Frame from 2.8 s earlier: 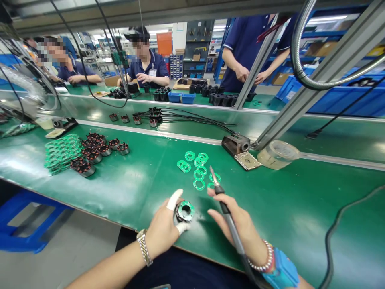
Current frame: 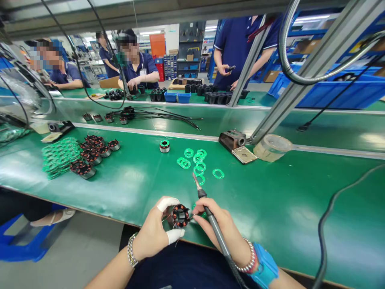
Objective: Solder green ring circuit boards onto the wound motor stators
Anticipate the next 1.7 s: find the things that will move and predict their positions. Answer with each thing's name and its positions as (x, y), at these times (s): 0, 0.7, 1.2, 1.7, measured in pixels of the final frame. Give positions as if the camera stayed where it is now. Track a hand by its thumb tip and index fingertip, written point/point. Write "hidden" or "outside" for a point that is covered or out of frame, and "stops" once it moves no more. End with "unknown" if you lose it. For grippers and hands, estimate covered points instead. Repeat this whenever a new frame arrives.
soldering iron: (209, 214) (215, 218) (206, 224) (206, 222)
green ring circuit board: (202, 214) (199, 211) (195, 213) (192, 212)
left hand: (180, 228)/(178, 204) (181, 232)/(183, 209) (174, 230)/(178, 208) (177, 230)/(183, 211)
right hand: (199, 213)/(196, 207) (206, 216)/(199, 210) (199, 221)/(192, 212) (198, 217)/(194, 216)

